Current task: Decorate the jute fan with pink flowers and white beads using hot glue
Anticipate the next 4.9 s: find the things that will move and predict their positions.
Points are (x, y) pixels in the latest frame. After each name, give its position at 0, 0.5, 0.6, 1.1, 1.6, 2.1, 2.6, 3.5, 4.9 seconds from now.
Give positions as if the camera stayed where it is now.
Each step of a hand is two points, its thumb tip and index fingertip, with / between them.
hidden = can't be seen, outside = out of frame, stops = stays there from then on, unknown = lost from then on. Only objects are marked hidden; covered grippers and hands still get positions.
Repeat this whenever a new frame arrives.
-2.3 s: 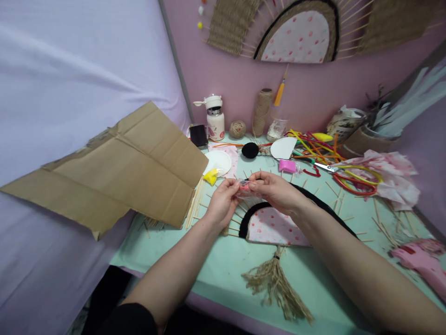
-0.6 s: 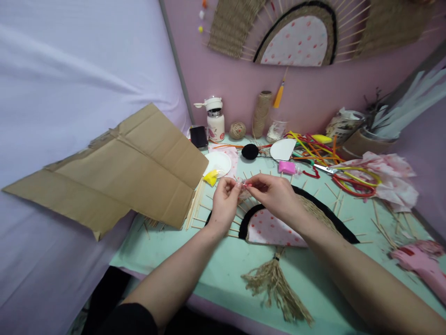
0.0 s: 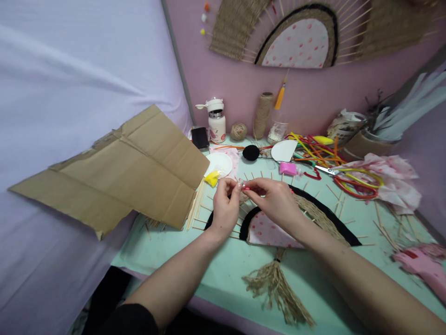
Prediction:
small red clay piece: (245, 187) (251, 185) (252, 183) (266, 181) (258, 193) (255, 200) hidden hidden hidden
clear plastic clay wrapper: (241, 188) (245, 188) (245, 188) (269, 223) (276, 222) stops
left hand: (240, 183)/(237, 187) (243, 181)/(237, 186) (244, 182)/(237, 186) (270, 212)/(264, 210) (262, 195)/(264, 199) (256, 191)/(256, 196) (255, 190)/(252, 191) (259, 195)/(258, 196) (217, 171)/(242, 174)
right hand: (246, 189)/(243, 188) (248, 184)/(246, 185) (246, 185)/(249, 187) (261, 182)/(261, 182) (258, 192)/(258, 198) (257, 199)/(252, 196) (260, 191)/(256, 191) (255, 193)/(254, 198) (242, 196)/(236, 198)

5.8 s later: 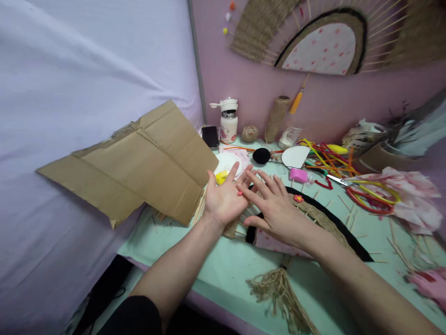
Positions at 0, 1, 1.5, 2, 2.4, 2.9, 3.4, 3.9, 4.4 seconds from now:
left hand: (212, 168)/(241, 162) (211, 170)/(236, 161) (226, 174)/(252, 170) (225, 170)/(253, 170) (202, 163)/(219, 161) (205, 165)/(219, 163) (219, 166)/(223, 166) (236, 206)/(247, 186) (231, 203)/(243, 182)
right hand: (237, 224)/(234, 188) (238, 232)/(230, 196) (245, 208)/(239, 186) (250, 196)/(247, 198) (244, 191)/(242, 195) (241, 195)/(237, 197) (252, 187)/(244, 184) (306, 202)/(299, 197) (307, 206)/(300, 196)

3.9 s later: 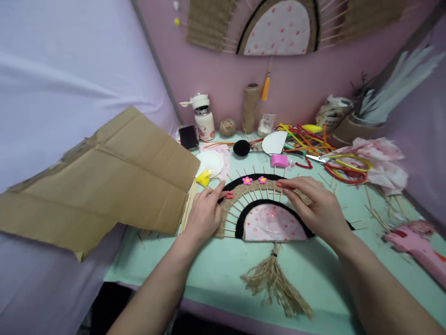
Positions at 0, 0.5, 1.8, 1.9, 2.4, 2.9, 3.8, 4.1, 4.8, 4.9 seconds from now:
left hand: (221, 207)/(228, 184) (217, 203)/(225, 180) (220, 200)/(226, 181) (225, 202)/(231, 184) (227, 203)/(231, 182) (230, 205)/(236, 185) (231, 202)/(232, 189) (265, 218)/(256, 208) (267, 212)/(265, 215) (267, 213)/(266, 217)
right hand: (284, 190)/(278, 185) (286, 193)/(278, 184) (284, 193)/(273, 185) (284, 193)/(273, 185) (285, 193)/(274, 185) (285, 193)/(275, 186) (281, 200)/(275, 191) (275, 227)/(272, 206) (272, 209)/(279, 208) (273, 204)/(281, 203)

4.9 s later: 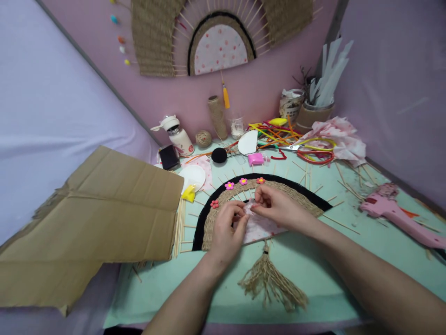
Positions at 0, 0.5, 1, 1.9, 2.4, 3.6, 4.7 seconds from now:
yellow clay lump in plastic wrap: (188, 194) (188, 194) (188, 194) (205, 188) (236, 206) (242, 209) (188, 186)
left hand: (247, 216)/(246, 219) (257, 219)/(253, 211) (239, 206)/(232, 202) (208, 190)/(204, 180) (237, 212)/(239, 198) (240, 213)/(244, 202) (197, 190)/(191, 178)
right hand: (252, 205)/(259, 202) (248, 215)/(255, 208) (248, 212)/(248, 199) (273, 175)/(270, 173) (251, 209)/(248, 205) (250, 206)/(245, 205) (248, 201)/(250, 202)

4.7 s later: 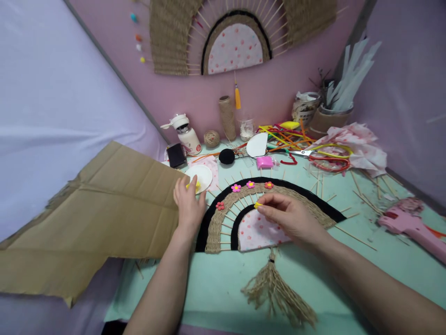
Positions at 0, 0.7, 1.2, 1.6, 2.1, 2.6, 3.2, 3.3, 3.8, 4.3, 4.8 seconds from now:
small yellow clay ball: (258, 205) (237, 212) (234, 210) (232, 208) (229, 206) (214, 205) (205, 202) (203, 202) (203, 203) (203, 209) (198, 214)
left hand: (203, 190)/(198, 178) (247, 213)/(239, 218) (244, 208)/(241, 209) (243, 208)/(241, 203) (226, 198)/(229, 194) (213, 194)/(217, 185) (179, 188)/(200, 174) (179, 187)/(203, 174) (179, 187)/(205, 175) (187, 188)/(207, 177) (177, 189)/(201, 176)
right hand: (257, 205)/(258, 207) (250, 226)/(239, 205) (253, 219)/(242, 206) (254, 217)/(243, 207) (258, 212)/(248, 210) (215, 199)/(205, 198) (213, 226)/(199, 201) (212, 225)/(198, 199) (210, 231)/(196, 204) (208, 221)/(198, 199) (206, 242)/(194, 210)

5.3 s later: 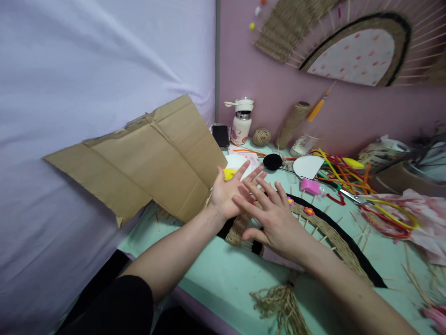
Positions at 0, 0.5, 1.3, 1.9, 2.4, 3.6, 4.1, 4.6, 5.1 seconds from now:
small yellow clay ball: (241, 198) (243, 195) (246, 202) (251, 203) (250, 205) hidden (249, 204) stops
left hand: (221, 165)/(252, 160) (223, 166)/(253, 163) (229, 167)/(258, 167) (217, 161)/(237, 162) stops
right hand: (238, 235)/(234, 197) (240, 224)/(240, 190) (251, 202)/(244, 200) (256, 201)/(254, 203) (253, 204)/(253, 207) (256, 217)/(249, 206) (259, 216)/(252, 204) (257, 216)/(251, 206) (255, 216)/(250, 205)

